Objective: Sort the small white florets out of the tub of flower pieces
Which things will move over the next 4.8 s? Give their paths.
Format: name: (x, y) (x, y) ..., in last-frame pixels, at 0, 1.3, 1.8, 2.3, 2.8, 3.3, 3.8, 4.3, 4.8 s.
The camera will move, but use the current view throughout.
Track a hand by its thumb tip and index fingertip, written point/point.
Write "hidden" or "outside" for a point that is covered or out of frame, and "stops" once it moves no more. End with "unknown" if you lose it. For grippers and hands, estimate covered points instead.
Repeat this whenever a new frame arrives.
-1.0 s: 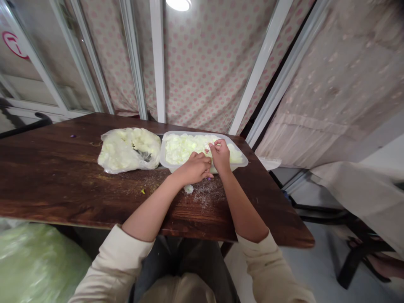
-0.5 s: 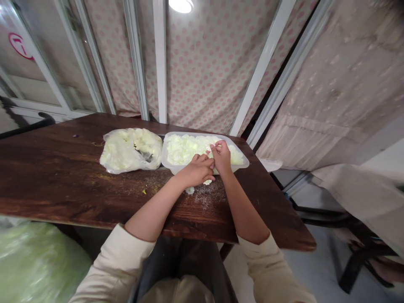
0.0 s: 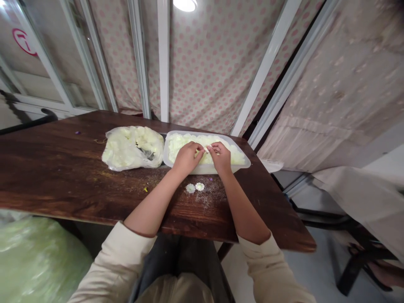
small white floret: hidden hidden hidden hidden hidden hidden (197, 148) (212, 162) hidden
stack of white florets: (206, 149) (204, 149) (204, 151) (204, 151) (204, 151) (206, 151) (208, 149) (226, 141) (228, 141)
left hand: (205, 151)/(204, 151) (203, 151)/(204, 151) (202, 152)/(203, 153) (201, 154)/(202, 152) (202, 155)/(202, 157) (201, 155)/(201, 158) (196, 152)/(193, 154) (215, 166)/(212, 162) (219, 176)/(220, 169)
right hand: (208, 147)/(210, 148) (205, 154)/(204, 147) (204, 155)/(205, 152) (204, 155)/(204, 153) (205, 155)/(203, 151) (207, 154)/(203, 149) (209, 149)/(207, 147) (228, 142)/(226, 140) (230, 141)/(230, 141)

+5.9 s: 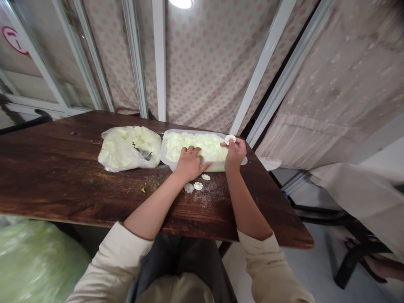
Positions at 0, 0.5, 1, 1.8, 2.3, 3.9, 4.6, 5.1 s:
stack of white florets: (230, 139) (204, 150) (203, 151) (204, 152) (206, 155) (202, 151) (202, 153) (200, 150)
left hand: (211, 164)/(203, 162) (205, 151)/(203, 150) (204, 148)/(198, 155) (206, 148)/(201, 157) (207, 151)/(201, 159) (202, 147)/(198, 157) (203, 150)/(202, 153) (199, 147)/(197, 147)
right hand: (232, 139)/(231, 141) (207, 150)/(206, 153) (207, 146)/(207, 155) (208, 148)/(210, 158) (211, 148)/(212, 158) unknown

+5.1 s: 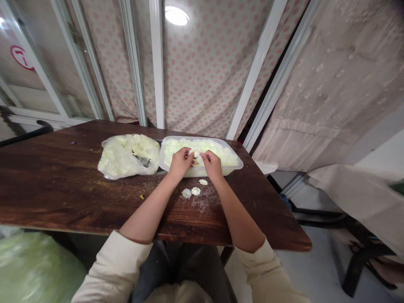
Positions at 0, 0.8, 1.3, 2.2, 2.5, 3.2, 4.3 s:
right hand: (202, 153)/(205, 161) (201, 153)/(201, 159) (203, 152)/(203, 156) (204, 151)/(206, 160) (202, 151)/(204, 161) (196, 160)/(194, 147) (209, 148)/(209, 158)

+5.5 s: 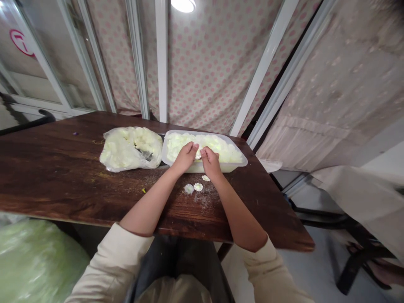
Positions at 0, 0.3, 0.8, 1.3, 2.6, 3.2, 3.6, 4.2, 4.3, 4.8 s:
left hand: (200, 145)/(194, 153) (200, 143)/(197, 153) (197, 143)/(194, 150) (189, 142)/(187, 149) (205, 150)/(204, 152) (204, 150)/(203, 152) (205, 152)/(202, 154) stops
right hand: (201, 150)/(202, 159) (202, 150)/(204, 158) (208, 147)/(207, 156) (211, 145)/(210, 156) (207, 148)/(207, 153) (210, 147)/(208, 150) (208, 148)/(208, 155) (207, 148)/(208, 154) (209, 147)/(208, 155) (213, 147)/(207, 151)

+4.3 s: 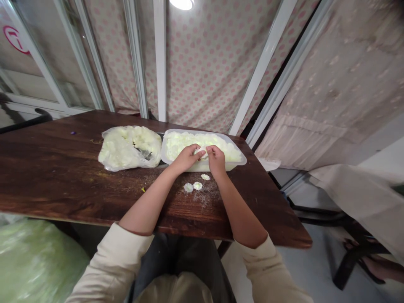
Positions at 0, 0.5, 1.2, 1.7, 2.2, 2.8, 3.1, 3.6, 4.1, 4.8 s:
left hand: (205, 151)/(202, 155) (204, 149)/(201, 154) (203, 150)/(201, 154) (204, 149)/(200, 154) (204, 151)/(201, 155) (201, 149)/(203, 148) (203, 150)/(201, 146) (196, 142)/(186, 155) (191, 143)/(188, 150) (188, 151)/(190, 150)

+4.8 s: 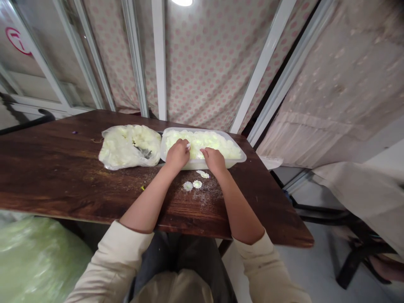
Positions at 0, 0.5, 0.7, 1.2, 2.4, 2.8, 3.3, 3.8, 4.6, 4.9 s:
left hand: (187, 149)/(189, 149) (199, 146)/(195, 141) (204, 152)/(201, 146) (198, 144)/(198, 147) (202, 149)/(201, 148) (195, 145)/(194, 153) (194, 147)/(198, 146) (197, 147)/(198, 150) stops
right hand: (201, 149)/(203, 157) (207, 144)/(205, 149) (206, 144)/(203, 150) (205, 146)/(203, 148) (208, 144)/(211, 154) (202, 147)/(202, 154) (203, 147)/(204, 155) (207, 143)/(209, 152) (202, 145)/(198, 147) (205, 147)/(204, 151)

